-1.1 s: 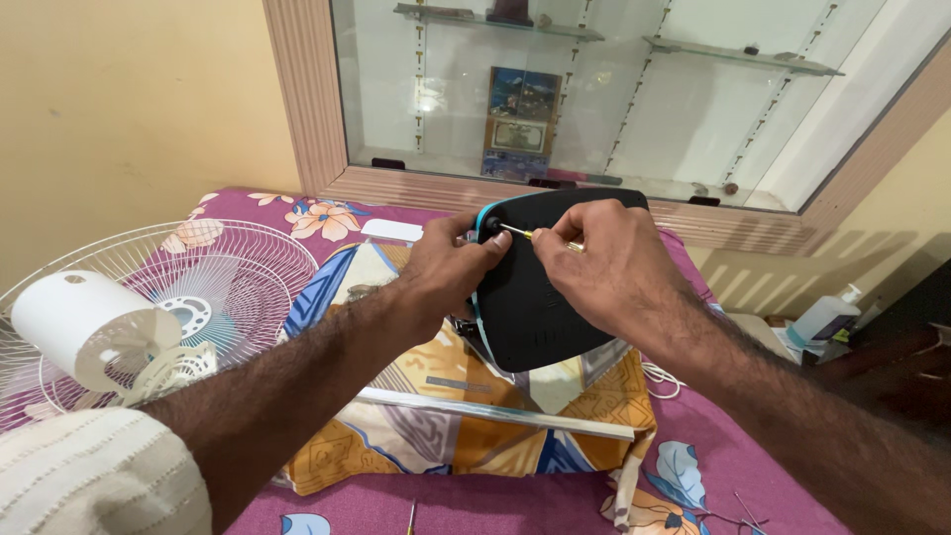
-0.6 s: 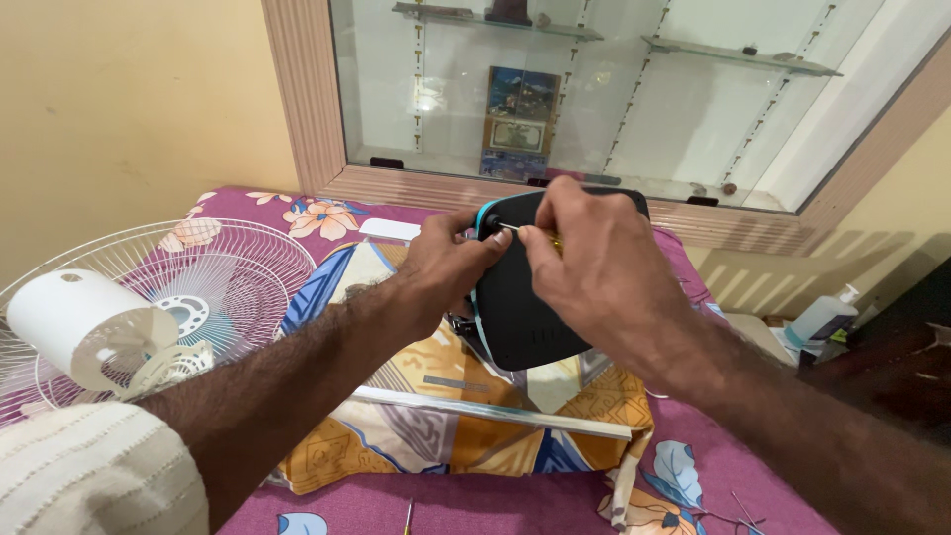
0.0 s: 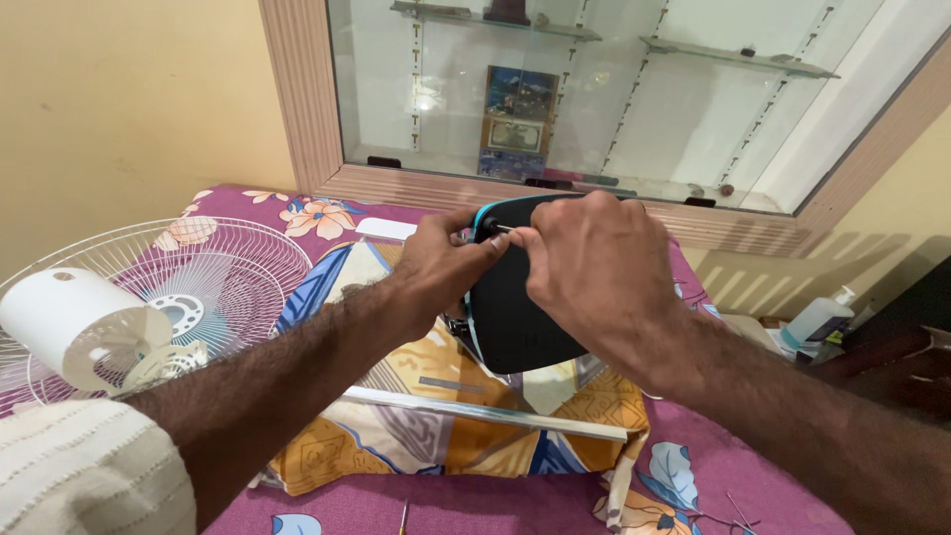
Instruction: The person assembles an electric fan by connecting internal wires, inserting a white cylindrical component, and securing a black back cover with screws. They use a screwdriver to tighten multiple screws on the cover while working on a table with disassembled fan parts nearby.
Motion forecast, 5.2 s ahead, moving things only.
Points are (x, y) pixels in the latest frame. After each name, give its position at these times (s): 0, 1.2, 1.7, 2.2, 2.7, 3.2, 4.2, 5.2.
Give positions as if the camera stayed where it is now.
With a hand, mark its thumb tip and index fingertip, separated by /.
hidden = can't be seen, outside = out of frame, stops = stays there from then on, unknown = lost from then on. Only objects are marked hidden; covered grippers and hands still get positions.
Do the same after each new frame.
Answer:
black and turquoise fan base: (538, 288) (548, 289) (545, 292) (553, 292) (546, 291) (555, 290) (556, 300) (543, 304)
yellow-handled screwdriver: (535, 238) (534, 246) (547, 243) (534, 246) (539, 253) (534, 252) (548, 264) (541, 278)
left hand: (505, 238)/(500, 230) (510, 244)/(501, 236) (513, 245)/(500, 237) (509, 253)/(491, 240) (517, 250)/(501, 243) (515, 251)/(500, 243) (516, 263)/(504, 246) (514, 272)/(503, 249)
right hand: (521, 236)/(556, 244) (527, 225)/(554, 263) (531, 249)/(564, 239) (535, 225)/(544, 271) (530, 266)/(562, 252) (545, 234)/(545, 282) (546, 234)/(544, 283) (548, 265)/(534, 282)

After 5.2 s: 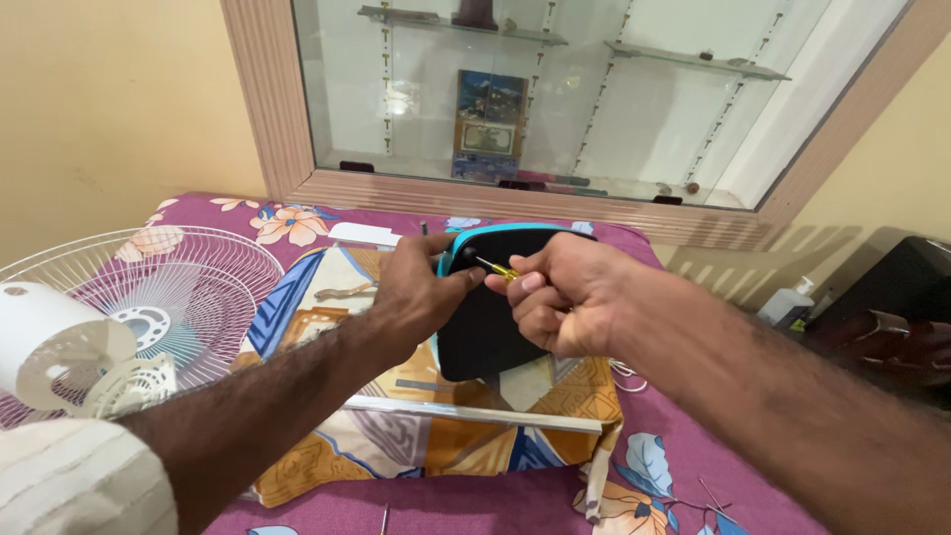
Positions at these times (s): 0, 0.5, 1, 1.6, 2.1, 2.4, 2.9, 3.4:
black and turquoise fan base: (513, 300) (513, 300) (547, 305) (583, 311) (621, 323) (619, 325) (542, 321) (512, 316)
yellow-handled screwdriver: (510, 275) (502, 274) (547, 340) (652, 362) (658, 315) (664, 308) (607, 297) (572, 308)
left hand: (483, 270)/(472, 248) (483, 277)/(475, 256) (522, 289)/(499, 267) (563, 298)/(526, 285) (609, 330)/(568, 302) (602, 340)/(574, 292) (475, 309)/(457, 285) (288, 352)/(286, 331)
right hand: (516, 263)/(503, 279) (502, 274)/(518, 293) (539, 300)/(525, 349) (612, 347)/(641, 369) (625, 293)/(635, 317) (619, 324)/(644, 311) (559, 322)/(588, 304) (523, 333)/(554, 317)

